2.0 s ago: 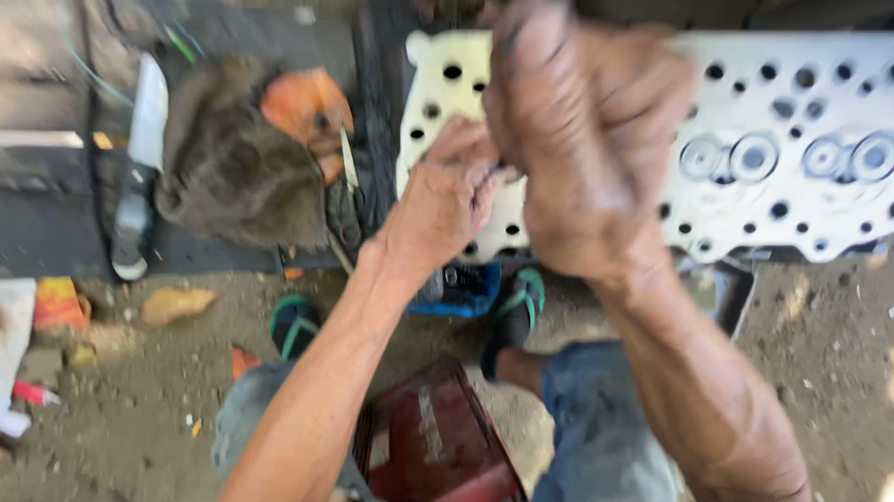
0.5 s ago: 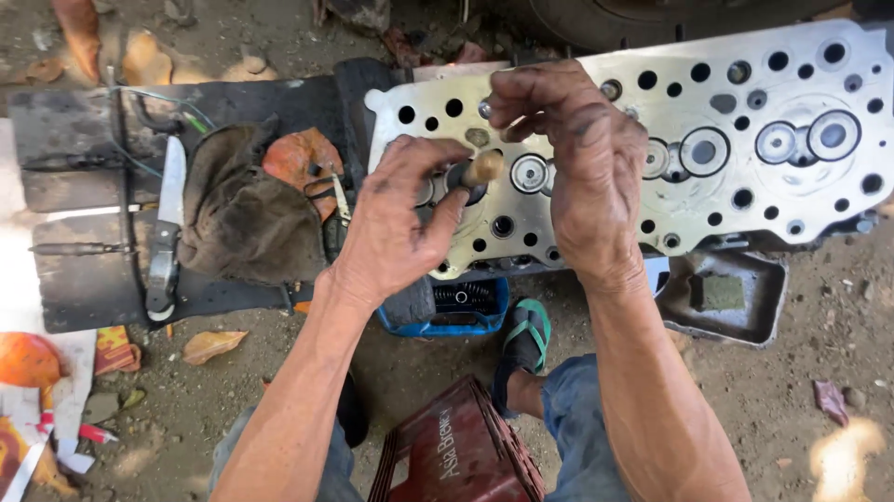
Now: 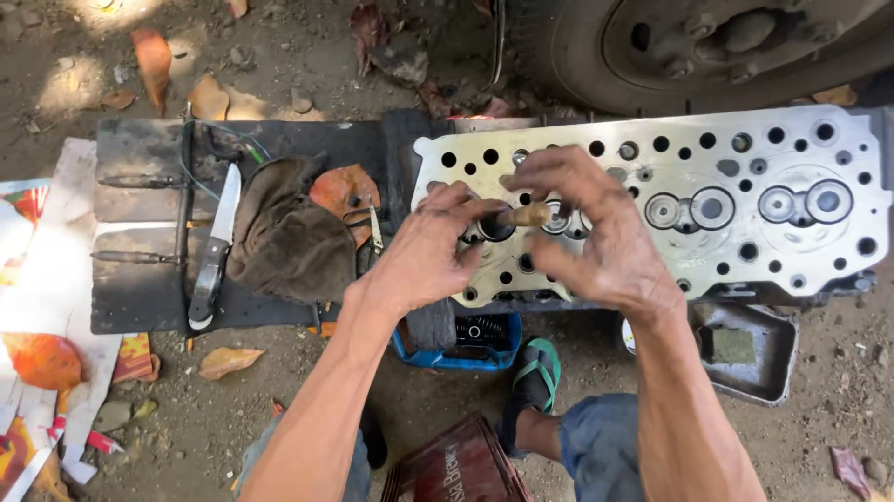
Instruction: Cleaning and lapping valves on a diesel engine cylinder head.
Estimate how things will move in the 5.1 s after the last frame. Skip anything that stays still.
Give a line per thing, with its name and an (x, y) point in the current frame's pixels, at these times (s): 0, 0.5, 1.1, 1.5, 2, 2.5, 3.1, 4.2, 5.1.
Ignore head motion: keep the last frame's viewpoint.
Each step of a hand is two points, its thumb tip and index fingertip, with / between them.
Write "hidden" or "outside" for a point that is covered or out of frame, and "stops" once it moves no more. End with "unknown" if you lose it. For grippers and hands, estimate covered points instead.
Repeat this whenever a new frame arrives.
wooden valve lapping stick with suction cup: (518, 218) (468, 200) (477, 200) (507, 214) (515, 204) (499, 225) hidden (532, 216) (553, 254)
left hand: (470, 252)/(499, 209) (478, 244)/(489, 213) (482, 233)/(488, 222) (492, 253)/(496, 232) (461, 228)/(483, 219) (558, 229)/(562, 170) (548, 226)/(597, 197) (550, 227)/(550, 202) (531, 249)/(533, 150)
right hand: (539, 248)/(510, 191) (452, 221)/(482, 216) (465, 227)/(472, 216) (491, 231)/(492, 216) (493, 226)/(499, 216) (511, 248)/(506, 229) (526, 210)/(525, 201) (540, 244)/(544, 245) (600, 215)/(563, 152)

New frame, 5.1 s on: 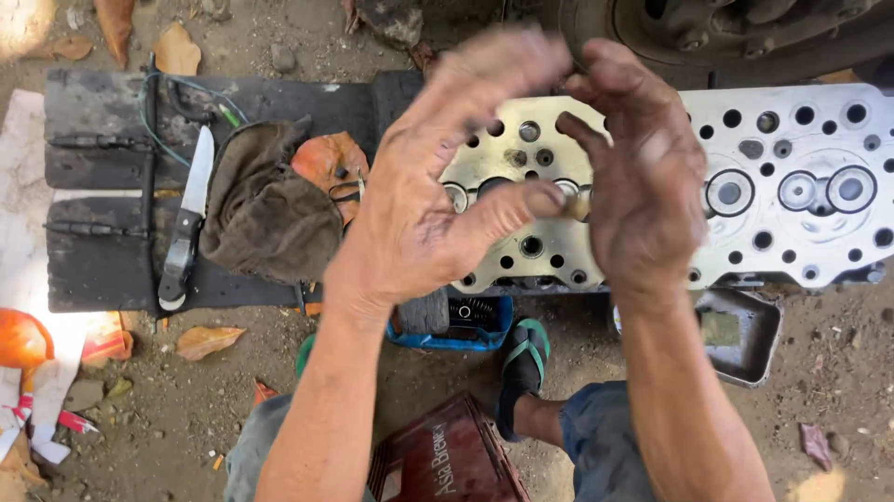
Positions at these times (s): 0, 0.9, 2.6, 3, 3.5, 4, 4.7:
wooden valve lapping stick with suction cup: (570, 206) (590, 192) (611, 163) (600, 237) (571, 200) (585, 169) (742, 215)
dirty brown rag: (270, 209) (270, 209) (270, 209) (244, 171) (254, 149) (463, 109) (456, 184)
left hand: (547, 200)/(554, 76) (563, 118)/outside (595, 153)/(588, 102) (304, 186)/(282, 152) (195, 158)/(198, 156) (469, 215)/(435, 155) (427, 202)/(428, 174)
right hand: (626, 160)/(585, 84) (636, 143)/(680, 12) (633, 146)/(619, 122) (804, 170)/(686, 237) (703, 97)/(681, 156) (731, 113)/(695, 164) outside/(844, 197)

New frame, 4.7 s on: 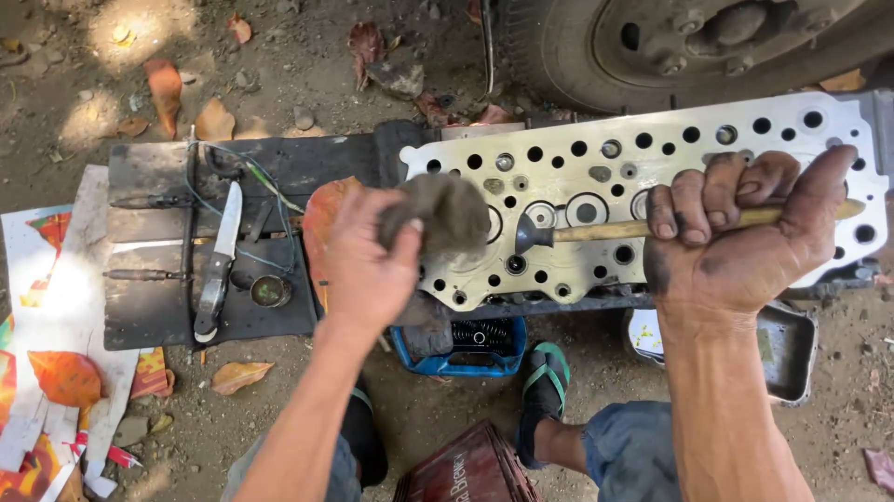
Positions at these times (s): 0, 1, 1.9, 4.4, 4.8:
wooden valve lapping stick with suction cup: (677, 226) (685, 226) (721, 229) hidden (819, 276)
dirty brown rag: (440, 213) (457, 220) (451, 227) (413, 256) (387, 256)
left hand: (414, 230)/(413, 206) (473, 248)/(484, 238) (467, 258)/(475, 238) (523, 236)/(526, 226) (456, 247)/(457, 239)
right hand: (861, 163)/(763, 205) (868, 174)/(759, 201) outside/(796, 209) unknown

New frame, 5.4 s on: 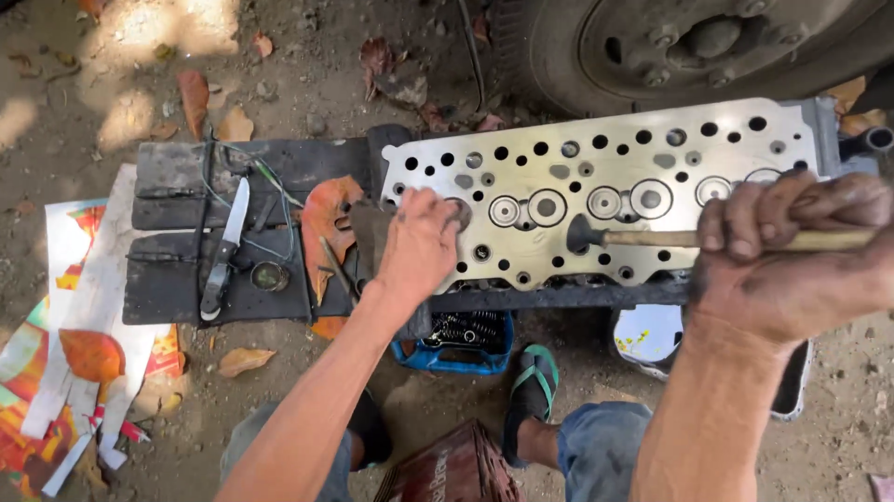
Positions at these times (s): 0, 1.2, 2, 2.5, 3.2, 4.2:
wooden valve lapping stick with suction cup: (712, 238) (484, 194) (456, 219) (462, 217) (467, 218) (487, 201)
dirty brown rag: (384, 230) (334, 215) stops
left hand: (447, 232)/(458, 225) (444, 225)/(471, 206) (454, 234)/(467, 224) (465, 236)/(470, 219) stops
right hand: outside/(816, 233) (453, 144)/(469, 172) (442, 158)/(446, 184) (463, 156)/(467, 185) (469, 159)/(470, 175) (438, 161)/(445, 177)

